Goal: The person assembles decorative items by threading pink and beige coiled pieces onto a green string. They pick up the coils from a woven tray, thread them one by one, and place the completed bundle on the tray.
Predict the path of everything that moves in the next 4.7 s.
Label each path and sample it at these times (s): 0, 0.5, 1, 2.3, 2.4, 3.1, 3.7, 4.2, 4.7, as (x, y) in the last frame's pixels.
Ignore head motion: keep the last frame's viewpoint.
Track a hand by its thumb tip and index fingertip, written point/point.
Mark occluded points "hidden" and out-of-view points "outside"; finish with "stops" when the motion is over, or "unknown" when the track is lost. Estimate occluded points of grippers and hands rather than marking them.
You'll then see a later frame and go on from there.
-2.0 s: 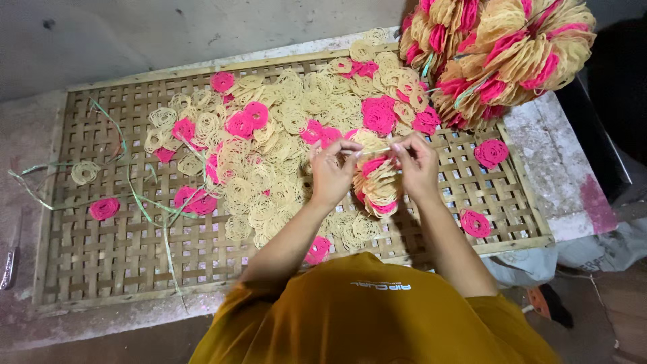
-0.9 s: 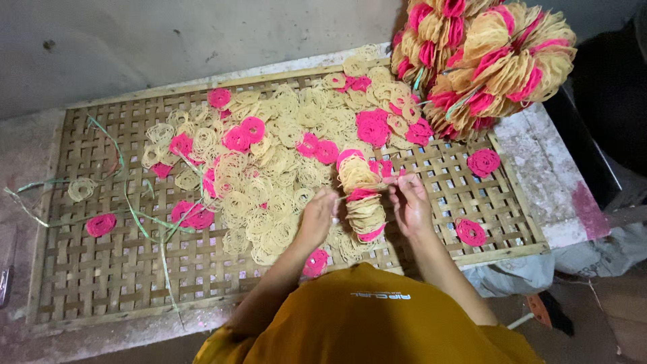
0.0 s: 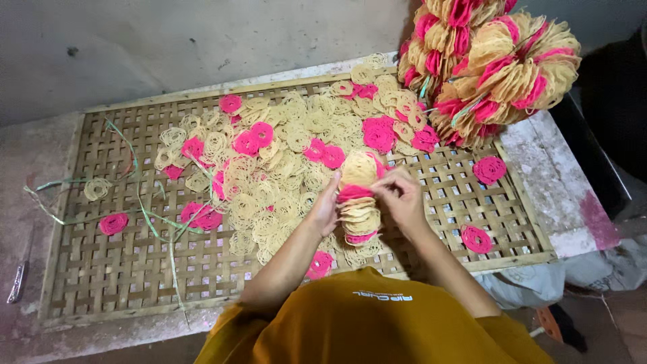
ring bundle of pink and beige coils: (359, 198) (361, 191) (412, 196) outside outside stops
heap of loose beige and pink coils: (293, 160) (293, 160) (293, 160) (293, 160) (293, 160) (292, 149) (280, 137) (287, 119) (277, 130)
pink coil: (113, 223) (113, 223) (113, 223) (113, 223) (113, 223) (113, 223) (113, 223) (113, 223) (62, 195)
beige coil: (97, 189) (97, 189) (97, 189) (97, 189) (97, 189) (97, 189) (97, 189) (47, 153) (65, 146)
left hand: (335, 168)/(366, 177) (304, 155)/(347, 162) (424, 175)/(407, 171) (298, 221)/(299, 205) (292, 239)/(284, 216) (331, 239)/(311, 204) (143, 192)/(96, 185) (68, 154)/(44, 136) (94, 195)/(62, 175)
right hand: (372, 191)/(370, 189) (403, 193)/(402, 169) (463, 196)/(413, 178) (626, 29)/outside (548, 119)/(607, 107) (345, 230)/(336, 206) (241, 136)/(230, 123) (143, 149)/(125, 128) (237, 145)/(231, 144)

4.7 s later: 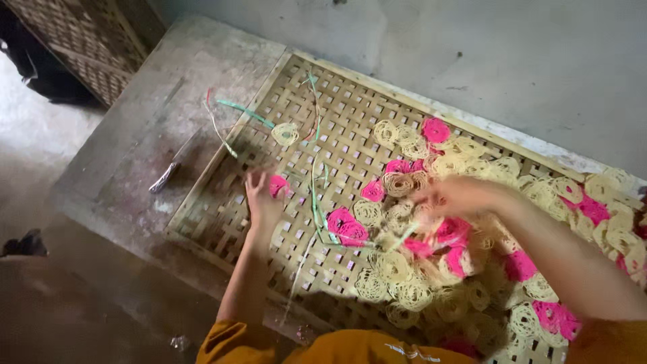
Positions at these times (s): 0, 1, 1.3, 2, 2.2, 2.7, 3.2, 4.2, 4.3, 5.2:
heap of loose beige and pink coils: (475, 233) (483, 278) (476, 270) (471, 259) (469, 259) (486, 294) (457, 286) (491, 322) (488, 321) (502, 334)
pink coil: (277, 186) (352, 178) hidden hidden hidden hidden hidden hidden hidden hidden
left hand: (283, 183)/(272, 157) (356, 165)/(355, 141) (408, 169)/(401, 134) (449, 163)/(440, 158) (452, 162)/(446, 144) (524, 242)/(524, 232) (442, 188)/(428, 163) (441, 243)/(445, 230) (442, 255)/(446, 242) (408, 345)/(404, 308)
right hand: (426, 219)/(411, 204) (516, 222)/(505, 201) (567, 199)/(587, 182) (599, 179)/(641, 181) (585, 180)/(588, 180) (525, 267)/(528, 256) (545, 204)/(578, 191) (598, 277)/(588, 261) (602, 299)/(616, 287) outside

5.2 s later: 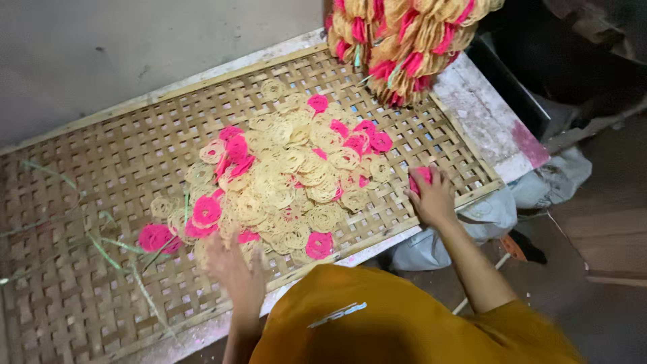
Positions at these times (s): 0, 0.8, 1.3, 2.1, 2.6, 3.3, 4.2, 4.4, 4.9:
green string: (186, 207) (186, 207) (140, 188) (302, 173) (286, 168) (354, 198) (383, 171) (367, 193) (366, 189)
heap of loose beige and pink coils: (283, 182) (263, 176) (257, 173) stops
pink coil: (420, 179) (299, 134) (287, 141) stops
beige coil: hidden hidden hidden hidden hidden hidden (251, 154) (271, 174) (287, 200)
left hand: (259, 248)/(234, 230) (216, 237)/(185, 227) (136, 218)/(136, 211) (226, 240)/(234, 238) (193, 250)/(198, 246) (294, 203)/(295, 198) (262, 153)/(255, 145) (273, 166)/(254, 154) (264, 180)/(262, 166)
right hand: (407, 190)/(414, 164) (302, 168)/(301, 136) (304, 158)/(301, 147) (348, 113)/(331, 115) (355, 106)/(342, 107) (299, 206)/(293, 189) (351, 188)/(352, 190) (313, 197)/(311, 198) (305, 195)/(304, 198)

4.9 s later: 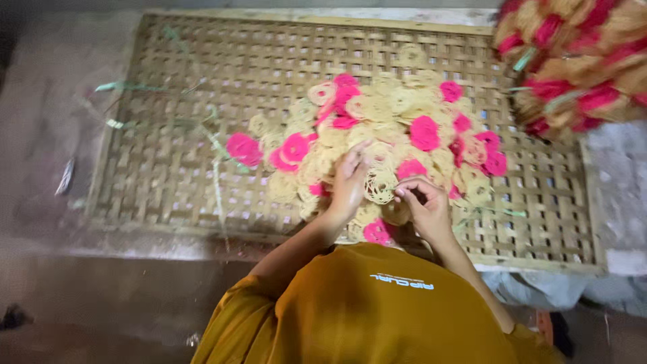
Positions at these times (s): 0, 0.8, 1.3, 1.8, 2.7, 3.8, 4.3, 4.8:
green string: (467, 217) (486, 221) (494, 218) (492, 203) (487, 198) (488, 209) stops
beige coil: hidden (399, 180) (432, 202) (477, 218) hidden hidden hidden hidden
left hand: (369, 156)/(373, 141) (393, 183)/(397, 163) (421, 198)/(435, 192) (472, 215)/(481, 204) (417, 159)/(423, 156) (467, 198)/(478, 186) (445, 192)/(445, 184) (457, 214)/(465, 205)
right hand: (400, 190)/(398, 192) (419, 198)/(422, 196) (436, 205)/(438, 202) (499, 212)/(503, 199) (451, 197)/(451, 190) (474, 214)/(470, 209) (455, 213)/(448, 215) (462, 216)/(458, 214)

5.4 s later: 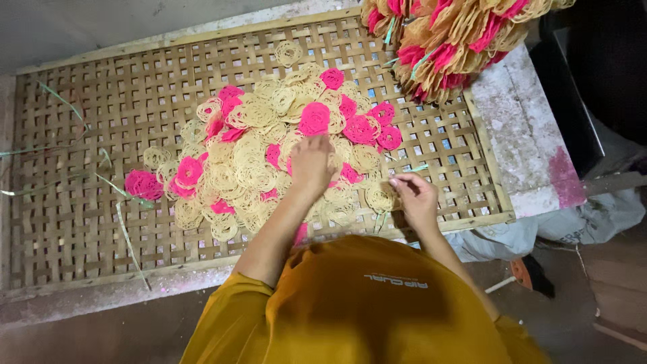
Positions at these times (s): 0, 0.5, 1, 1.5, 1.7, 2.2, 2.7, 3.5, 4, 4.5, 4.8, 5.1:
green string: (412, 170) (411, 173) (412, 172) (415, 170) (413, 170) (413, 172) (415, 172) (408, 165) (408, 167) (394, 173) (410, 167) (412, 167)
left hand: (336, 167)/(331, 149) (350, 156)/(359, 145) (365, 170)/(374, 157) (387, 189)/(401, 169) (346, 162)/(352, 134) (347, 154)/(357, 151) (370, 176)/(380, 162) (336, 140)/(339, 131) (354, 152)/(360, 149) (373, 173)/(381, 164) (360, 162)/(377, 140) (357, 145)/(364, 135)
right hand: (394, 181)/(393, 177) (369, 181)/(365, 184) (371, 176)/(370, 179) (394, 185)/(395, 175) (387, 182)/(383, 179) (371, 175)/(369, 177) (389, 182)/(385, 176) (376, 175)/(373, 176) (366, 170)/(364, 178) (396, 177)/(393, 168) (384, 175)/(379, 172) (383, 174)/(379, 171)

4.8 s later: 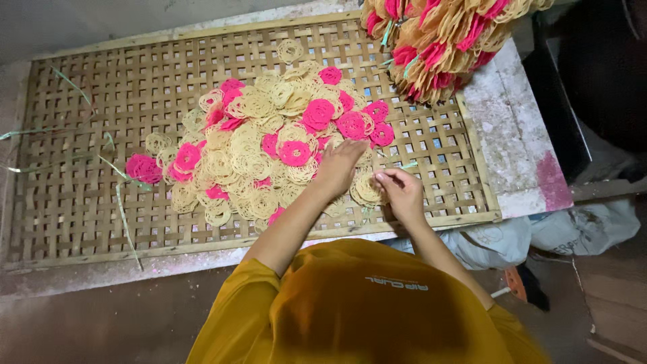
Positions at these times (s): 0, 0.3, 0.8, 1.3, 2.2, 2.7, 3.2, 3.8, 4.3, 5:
pink coil: hidden hidden hidden hidden hidden hidden hidden hidden (325, 160) (342, 154)
left hand: (355, 161)/(372, 140) (353, 144)/(360, 135) (345, 144)/(340, 129) (345, 147)/(351, 136) (351, 155)/(357, 146) (365, 174)/(374, 165) (360, 135)/(355, 122) (357, 165)/(372, 153) (367, 174)/(385, 161) (335, 147)/(347, 143)
right hand: (378, 175)/(374, 172) (377, 173)/(373, 170) (367, 170)/(363, 171) (358, 165)/(360, 176) (359, 164)/(357, 173) (389, 175)/(386, 163) (374, 165)/(369, 168) (365, 163)/(360, 167) (379, 169)/(375, 161) (359, 171)/(358, 173)

